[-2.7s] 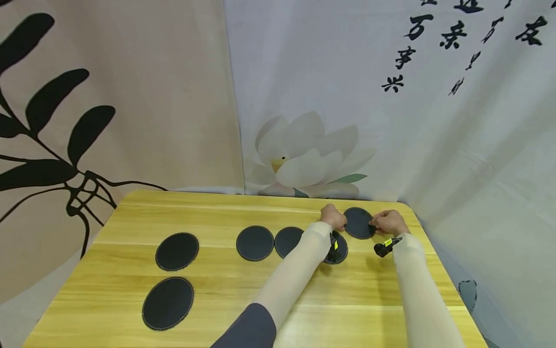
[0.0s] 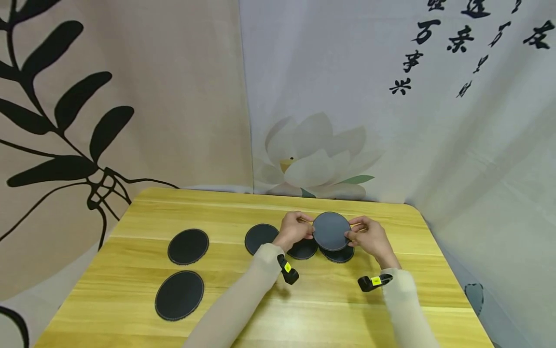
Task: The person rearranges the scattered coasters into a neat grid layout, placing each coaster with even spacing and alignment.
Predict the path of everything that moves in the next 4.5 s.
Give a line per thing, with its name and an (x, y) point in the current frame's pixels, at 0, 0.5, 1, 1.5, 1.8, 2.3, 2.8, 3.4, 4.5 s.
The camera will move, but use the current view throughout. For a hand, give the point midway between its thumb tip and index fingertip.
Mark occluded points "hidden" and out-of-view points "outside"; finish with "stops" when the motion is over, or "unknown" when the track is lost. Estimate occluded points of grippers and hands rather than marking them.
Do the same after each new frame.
round black coaster: (332, 231) (321, 236) (308, 242) (293, 246) (287, 250) (275, 257) (265, 265) (258, 274) (258, 279)
left hand: (309, 224) (298, 229) (286, 235) (270, 240) (263, 242) (251, 249) (241, 257) (234, 264) (235, 269)
right hand: (341, 228) (331, 233) (319, 239) (304, 243) (298, 246) (286, 253) (277, 260) (271, 269) (271, 273)

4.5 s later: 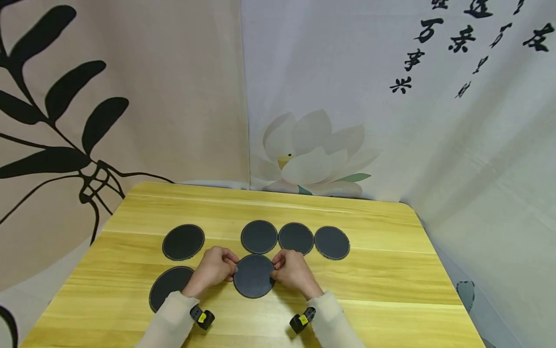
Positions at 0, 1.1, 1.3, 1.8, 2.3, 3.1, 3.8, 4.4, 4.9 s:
round black coaster: (174, 291) (174, 291) (174, 291) (174, 291) (174, 291) (175, 292) (176, 290) (187, 283) (203, 276)
left hand: (231, 266) (219, 248) (209, 244) (177, 248) (154, 265) (155, 281) (155, 280) (166, 274) (181, 268)
right hand: (267, 270) (259, 262) (251, 259) (227, 262) (200, 279) (190, 284) (191, 281) (203, 274) (218, 267)

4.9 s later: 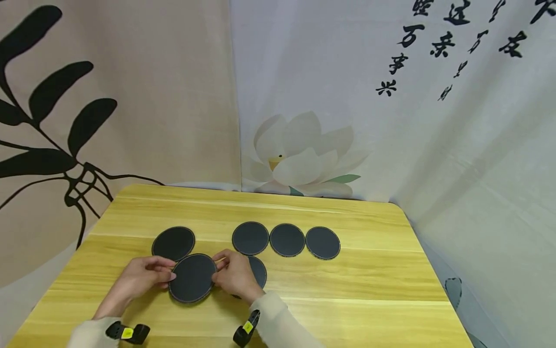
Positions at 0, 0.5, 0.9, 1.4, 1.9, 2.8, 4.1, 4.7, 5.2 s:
round black coaster: (193, 278) (205, 272) (215, 269) (232, 262) (246, 261) (268, 264) (290, 279) stops
left hand: (170, 271) (181, 265) (193, 260) (210, 253) (224, 252) (247, 256) (266, 269) stops
right hand: (208, 269) (218, 265) (230, 262) (246, 256) (259, 254) (280, 256) (299, 270) stops

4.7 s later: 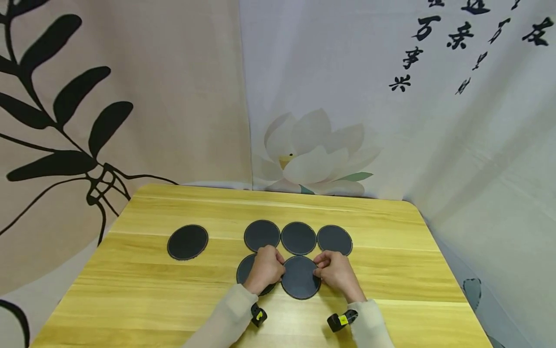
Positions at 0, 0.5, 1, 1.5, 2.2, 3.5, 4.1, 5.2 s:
left hand: (278, 267) (279, 266) (274, 253) (251, 239) (208, 226) (165, 226) (166, 230) (171, 234)
right hand: (309, 269) (308, 265) (304, 258) (291, 251) (260, 244) (209, 243) (200, 243) (205, 241)

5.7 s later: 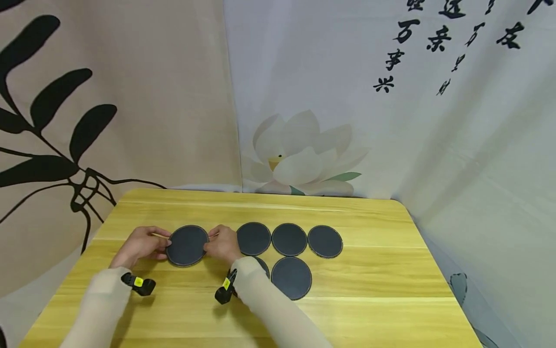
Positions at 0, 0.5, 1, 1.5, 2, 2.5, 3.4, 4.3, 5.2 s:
round black coaster: (188, 246) (193, 242) (204, 240) (213, 239) (225, 239) (236, 242) (261, 249) (292, 253) (321, 263)
left hand: (164, 239) (170, 237) (180, 235) (191, 233) (201, 233) (213, 234) (239, 242) (270, 247) (299, 253)
right hand: (202, 242) (209, 240) (218, 237) (228, 236) (238, 236) (250, 238) (274, 246) (304, 249) (332, 259)

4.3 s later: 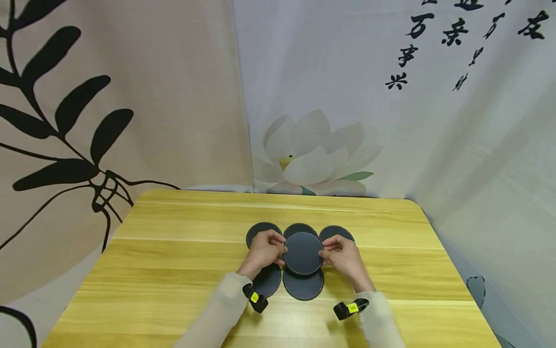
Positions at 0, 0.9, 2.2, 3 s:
round black coaster: (303, 253) (332, 263) (348, 279) (348, 280)
left hand: (281, 246) (311, 253) (318, 269) (320, 271)
right hand: (316, 249) (344, 260) (359, 275) (358, 276)

